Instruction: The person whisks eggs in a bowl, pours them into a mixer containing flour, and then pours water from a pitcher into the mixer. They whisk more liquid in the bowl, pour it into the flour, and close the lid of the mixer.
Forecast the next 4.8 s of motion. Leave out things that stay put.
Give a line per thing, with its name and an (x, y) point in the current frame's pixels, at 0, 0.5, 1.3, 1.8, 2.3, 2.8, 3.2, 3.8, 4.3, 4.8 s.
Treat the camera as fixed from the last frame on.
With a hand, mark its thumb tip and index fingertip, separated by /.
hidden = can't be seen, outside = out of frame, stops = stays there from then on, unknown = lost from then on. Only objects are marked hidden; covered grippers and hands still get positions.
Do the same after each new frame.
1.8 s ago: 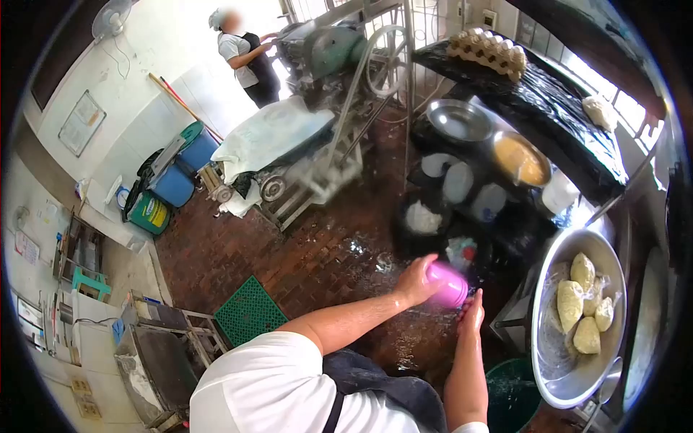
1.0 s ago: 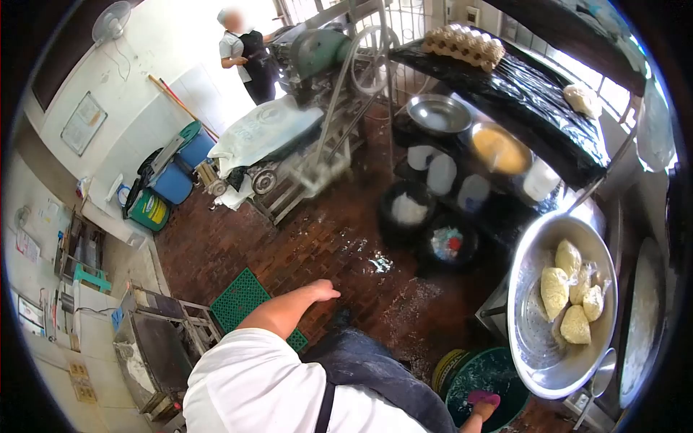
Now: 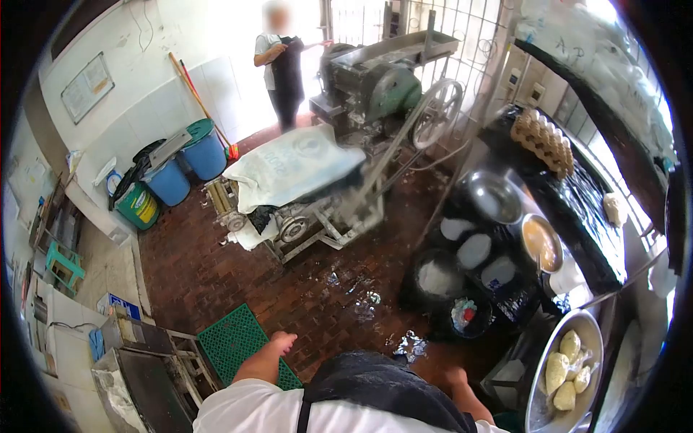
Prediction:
left hand: (297, 336)/(293, 344) (322, 296)/(316, 303) (327, 249)/(322, 257) (330, 262)/(323, 269) (325, 259)/(320, 267) (327, 264)/(321, 272) (332, 260)/(325, 269) (322, 261)/(317, 265) (355, 252)/(349, 253) (438, 226)/(431, 210)
right hand: (440, 373)/(444, 368) (453, 334)/(455, 335) (458, 318)/(459, 318) (448, 304)/(448, 308) (452, 304)/(449, 308) (452, 316)/(455, 317) (456, 306)/(454, 309) (468, 310)/(468, 315) (545, 260)/(550, 264) (519, 230)/(532, 216)

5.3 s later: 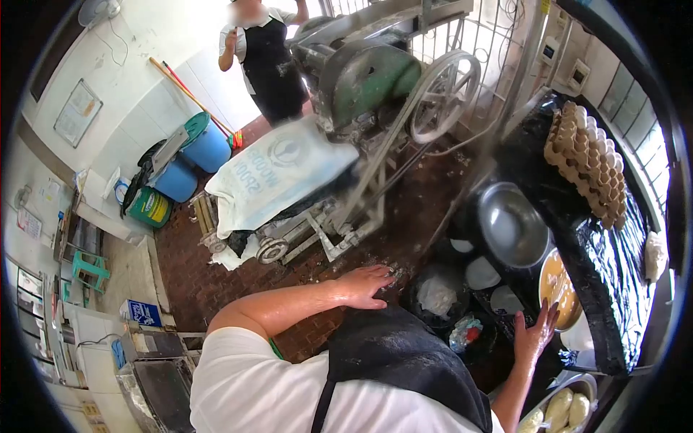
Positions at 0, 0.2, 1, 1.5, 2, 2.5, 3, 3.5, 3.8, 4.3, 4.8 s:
metal whisk: (553, 299) (553, 299) (553, 299) (553, 299) (553, 299) (553, 299) (553, 299) (553, 299) (553, 299) (557, 312) (567, 318)
left hand: (384, 306)/(395, 277) (391, 296)/(394, 268) (400, 288)/(403, 264) unknown
right hand: (521, 317)/(547, 298) (509, 313)/(535, 294) (486, 305)/(510, 284) (474, 302)/(497, 281) (469, 300)/(492, 280) unknown

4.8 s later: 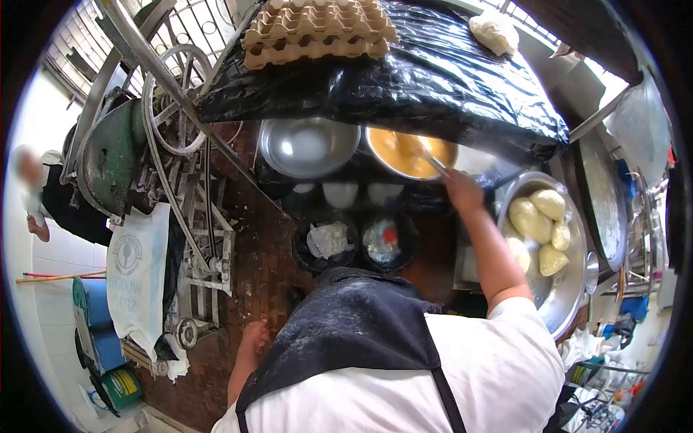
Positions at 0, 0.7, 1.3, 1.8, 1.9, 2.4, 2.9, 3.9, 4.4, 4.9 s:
metal whisk: (432, 160) (422, 166) (433, 177) (426, 184) (424, 181) (420, 186) (422, 185) (324, 149) (315, 160) (335, 149)
left hand: (268, 323)/(267, 326) (262, 318)/(262, 321) (268, 321)/(266, 326) (261, 300)/(262, 304) (260, 301)/(261, 306) (258, 311)/(258, 315) (256, 305)/(257, 311) (263, 345)/(267, 348) (258, 343)/(261, 346) (255, 339)/(256, 341)
right hand: (446, 178)/(447, 171) (441, 191)/(447, 191) (460, 205)/(448, 211) (449, 231)/(455, 212) (450, 233)/(453, 209) (449, 218)/(435, 218) (436, 230)/(444, 217) (349, 169)/(352, 157) (342, 167)/(344, 157) (355, 168)/(359, 159)

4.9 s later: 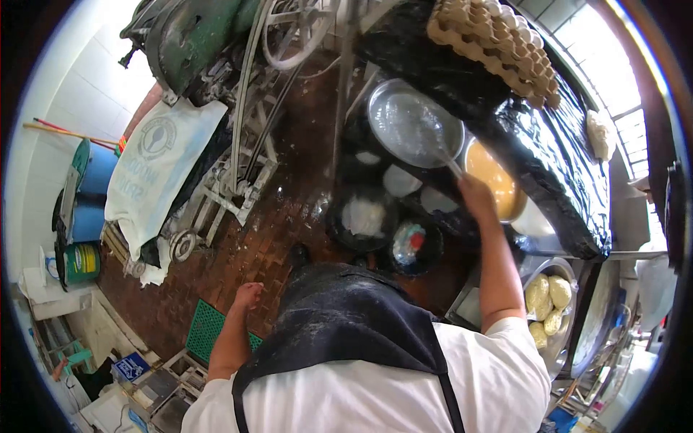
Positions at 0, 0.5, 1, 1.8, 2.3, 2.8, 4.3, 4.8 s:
metal whisk: (445, 153) (430, 149) hidden hidden hidden hidden hidden hidden
left hand: (262, 285)/(261, 288) (230, 292)/(231, 294) (287, 373)/(284, 370) (240, 386)/(245, 389) (249, 405)/(253, 404) (236, 425)/(238, 422) (220, 422)/(222, 418) (219, 421)/(222, 416)
right hand: (457, 181)/(460, 174) (441, 174)/(444, 170) (434, 173)/(444, 159) (374, 310)/(379, 302) (240, 290)/(243, 287) (171, 350)/(171, 346) (125, 398)/(124, 397) (129, 419)/(127, 417)

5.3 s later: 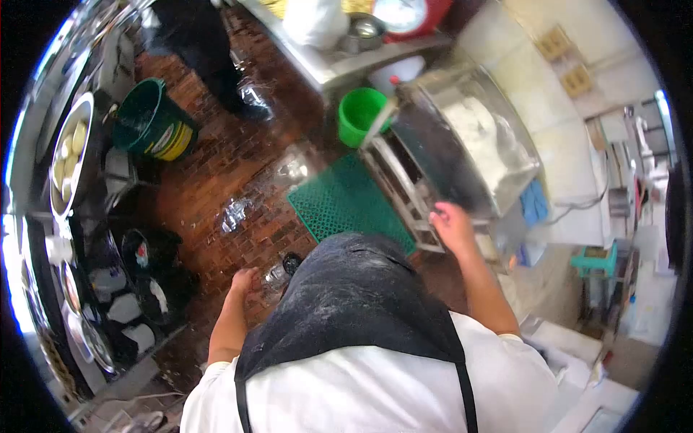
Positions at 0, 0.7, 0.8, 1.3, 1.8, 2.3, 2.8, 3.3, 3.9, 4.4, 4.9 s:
metal bowl of beaten eggs: (70, 292) (70, 292) (70, 292) (70, 292) (70, 292) (71, 288) (68, 284) (73, 268) (88, 238) (141, 252) (308, 246)
left hand: (256, 268)/(259, 274) (233, 342)/(239, 346) (236, 343)/(241, 348) (160, 308)/(166, 309) (142, 315)/(149, 315) (85, 301)/(93, 295) (77, 307)/(83, 299) (90, 289)/(91, 287) (92, 276)/(94, 265) (131, 267)/(138, 254) (248, 232)/(266, 222)
right hand: (434, 216)/(440, 207) (291, 187)/(296, 188) (264, 173)/(270, 175) (159, 186)/(165, 180) (75, 259)/(82, 256) (68, 271)/(72, 270) (68, 263)/(70, 264) (74, 242)/(76, 244) (104, 236)/(105, 236) (175, 286)/(177, 276) (314, 313)/(320, 302)

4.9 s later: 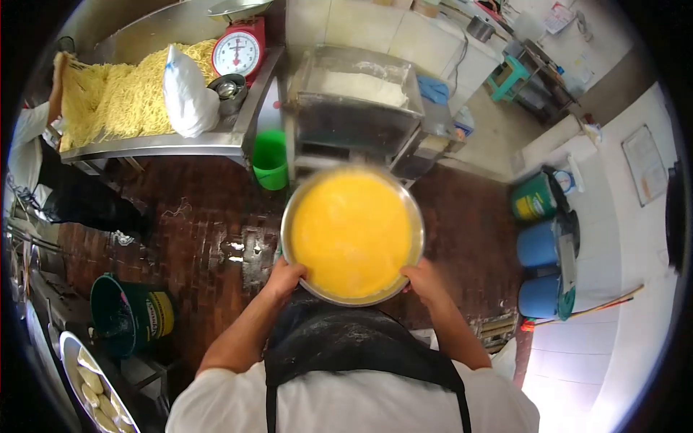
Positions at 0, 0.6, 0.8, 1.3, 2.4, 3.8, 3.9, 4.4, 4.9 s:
metal bowl of beaten eggs: (352, 235) (399, 133) (399, 115) (394, 91) (391, 80) (420, 83) stops
left hand: (305, 273)/(308, 256) (358, 152)/(360, 146) (363, 129)/(365, 126) (361, 93)/(365, 96) (359, 84)/(364, 89) (385, 88)/(392, 94) stops
right hand: (401, 269)/(396, 262) (441, 163)/(436, 162) (441, 138)/(436, 140) (434, 101)/(431, 106) (430, 76)/(429, 84) (455, 69)/(456, 81) (455, 68)/(457, 79) (457, 66)/(459, 77) (457, 62)/(460, 74)

